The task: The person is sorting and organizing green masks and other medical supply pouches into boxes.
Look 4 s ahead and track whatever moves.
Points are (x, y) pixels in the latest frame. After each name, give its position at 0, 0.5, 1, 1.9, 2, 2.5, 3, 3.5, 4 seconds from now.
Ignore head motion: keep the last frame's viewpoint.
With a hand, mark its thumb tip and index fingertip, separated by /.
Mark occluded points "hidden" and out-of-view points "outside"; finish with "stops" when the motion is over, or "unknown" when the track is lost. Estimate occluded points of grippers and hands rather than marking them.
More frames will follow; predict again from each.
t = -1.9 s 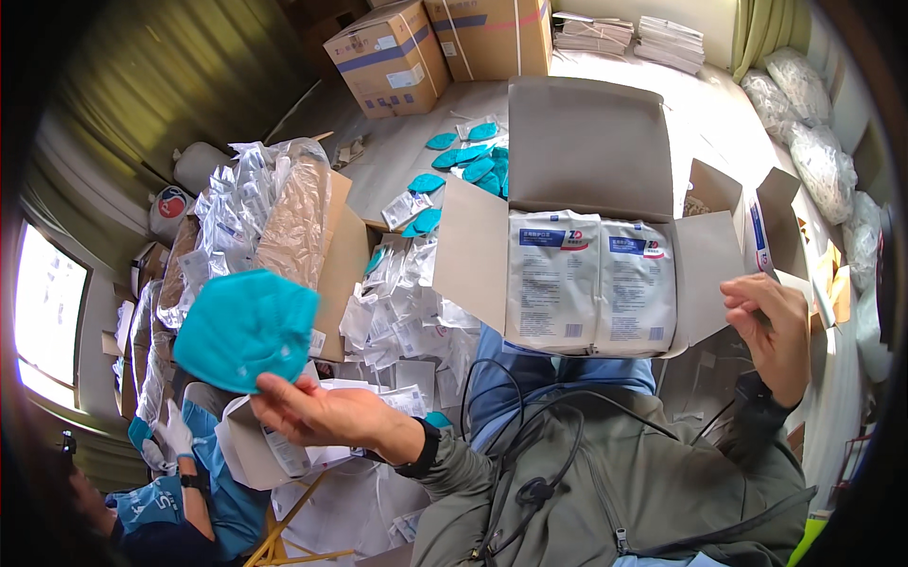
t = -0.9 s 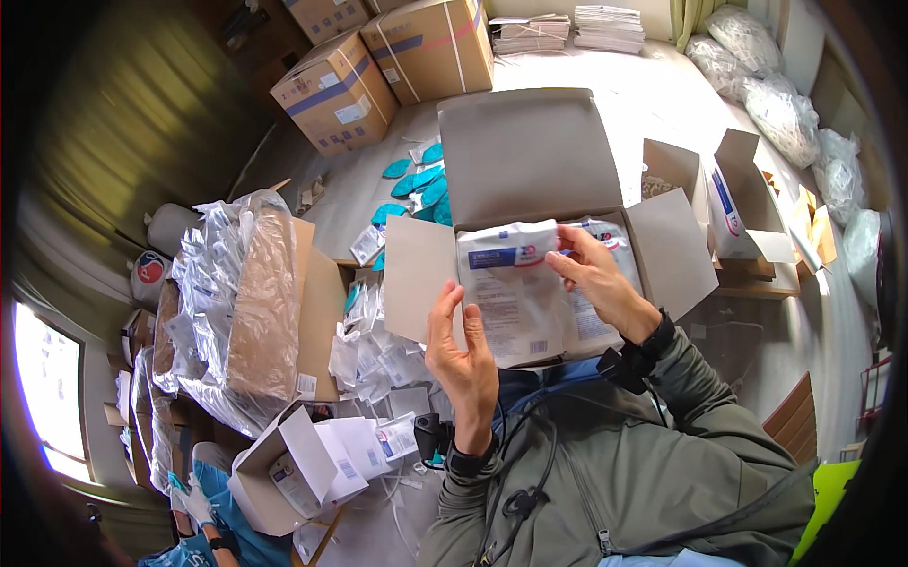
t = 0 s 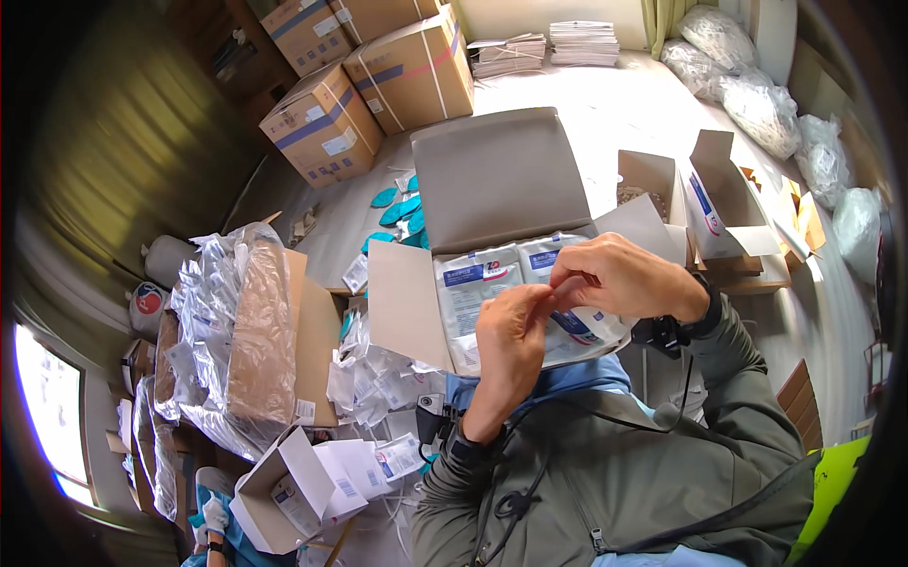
white mask pouch with blue label: (567, 320) (584, 332) (541, 320) (505, 304) (502, 311) (497, 318) (503, 306) (268, 360) (306, 321)
teal folded mask: hidden hidden (528, 298) (513, 292) (509, 301) (508, 306) (642, 186) (606, 213) (596, 229)
left hand: (548, 298)/(546, 288) (555, 280)/(557, 286) (481, 237)/(489, 244) (437, 272)/(438, 272) (431, 266)/(433, 268) (420, 263)/(421, 263) (376, 295)/(383, 292) (230, 442)/(227, 443) (308, 354)/(291, 362)
right hand: (566, 300)/(565, 281) (578, 306)/(586, 300) (597, 377)/(605, 363) (542, 326)/(552, 287) (543, 332)/(557, 314) (542, 338)/(551, 308) (694, 212)/(679, 212) (635, 249)/(633, 217) (620, 261)/(623, 243)

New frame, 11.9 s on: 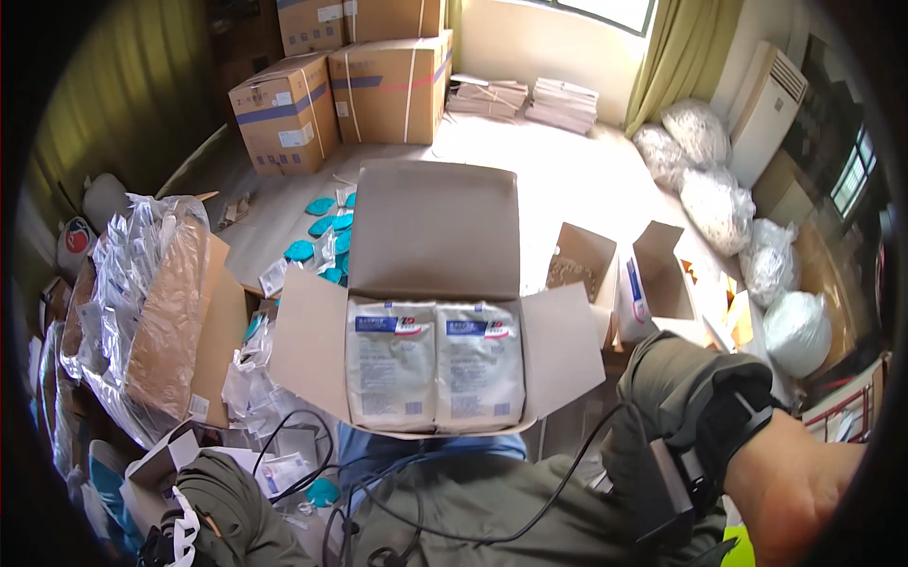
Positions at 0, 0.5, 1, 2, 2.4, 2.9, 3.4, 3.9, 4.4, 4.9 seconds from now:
teal folded mask: hidden hidden (237, 563) (478, 341) (471, 346) (449, 369) (412, 352) (425, 344) (392, 390) (392, 403)
white elastic mask straps: hidden hidden hidden (442, 340) (436, 347) (414, 381) (391, 387) (418, 373) (403, 386) (360, 372)

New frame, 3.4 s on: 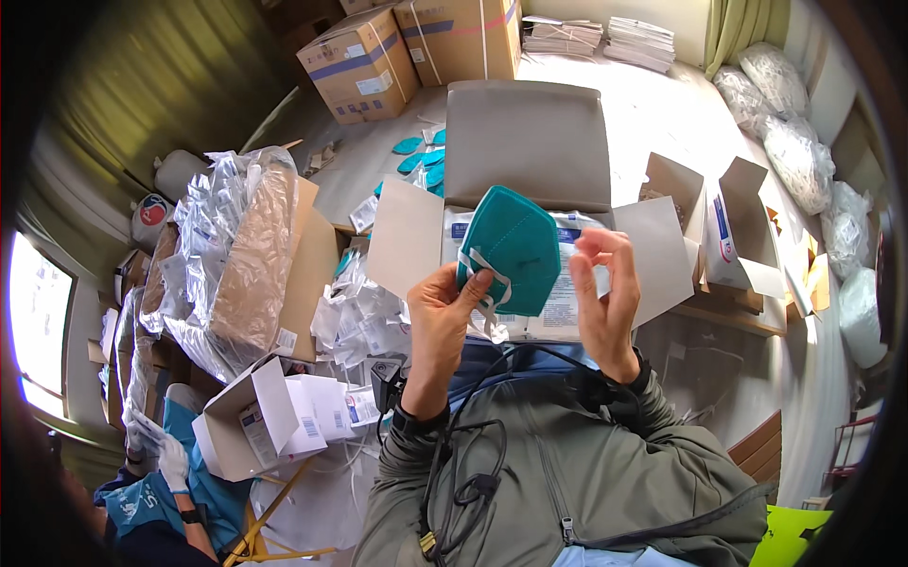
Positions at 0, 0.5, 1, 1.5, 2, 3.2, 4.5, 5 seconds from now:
teal folded mask: (509, 252) (522, 246) (487, 290) (488, 297) (513, 348) (493, 271) (516, 287) (519, 292)
white elastic mask straps: (487, 288) (513, 275) (499, 285) (457, 264) (496, 333) (418, 211) (481, 270) (505, 273)
left hand: (489, 272)/(491, 266) (503, 283)/(501, 256) (509, 301)/(507, 244) (429, 252)/(466, 282) (562, 401)/(522, 405) (402, 219)/(440, 223) (565, 295)/(535, 229) (474, 261)/(511, 299)
right hand: (575, 255)/(586, 239) (519, 277)/(528, 271) (527, 275)/(516, 270) (523, 283)/(528, 283) (599, 401)/(604, 385) (485, 342)/(514, 258) (543, 299)/(546, 293) (553, 305)/(559, 301)

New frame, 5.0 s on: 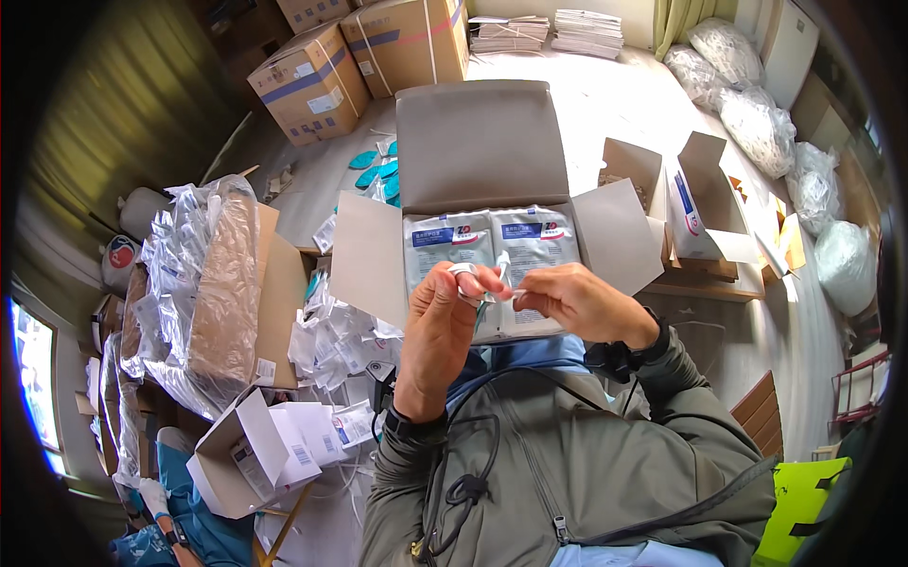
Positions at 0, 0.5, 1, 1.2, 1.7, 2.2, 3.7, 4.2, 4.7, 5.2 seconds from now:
teal folded mask: (485, 295) (526, 367) (485, 350) (478, 307) (464, 312) (494, 330) (411, 236) (398, 231) (334, 221) (218, 314)
white elastic mask straps: (468, 278) (507, 323) (510, 335) (504, 297) (437, 294) (490, 290) (495, 263) (467, 298) (441, 353) (582, 370)
left hand: (435, 270)/(477, 303) (570, 430)/(535, 438) (377, 298)/(400, 345) (380, 258)/(406, 302) (373, 271)/(406, 314) (474, 293)/(477, 268) (376, 255)/(387, 245) (367, 260)/(378, 238) (320, 241)/(331, 233) (218, 341)/(220, 337)
right hand: (521, 303)/(528, 298) (602, 429)/(608, 409) (687, 152)/(687, 126) (623, 203)/(631, 155) (508, 293)/(494, 270) (520, 299)/(507, 286) (461, 309)/(467, 245) (476, 319)/(492, 311) (451, 425)/(485, 402) (620, 429)/(604, 397)

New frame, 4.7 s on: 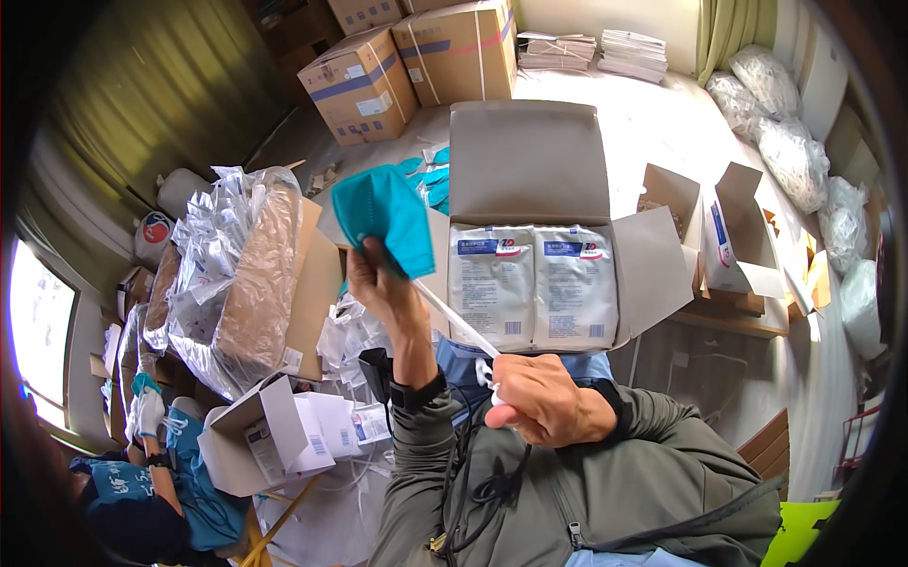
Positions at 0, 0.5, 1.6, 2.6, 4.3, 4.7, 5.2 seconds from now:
teal folded mask: (384, 220) (254, 296) hidden hidden hidden hidden hidden
white elastic mask straps: (480, 354) (611, 381) (699, 152) hidden hidden hidden hidden
white mask pouch with blue label: (575, 288) (575, 288) (575, 288) (574, 296) (508, 275) (535, 271) (537, 272)
left hand: (369, 237)/(380, 231) (251, 322)/(253, 319) (343, 295)/(354, 284) (514, 287)/(510, 279) (432, 200)/(452, 207) (489, 239)/(496, 233) (533, 276)/(536, 257)
right hand: (480, 424)/(515, 406) (642, 438)/(628, 410) (684, 146)/(685, 140) (584, 273)/(592, 247) (608, 342)/(615, 332) (570, 300)/(572, 284) (572, 278)/(573, 267)

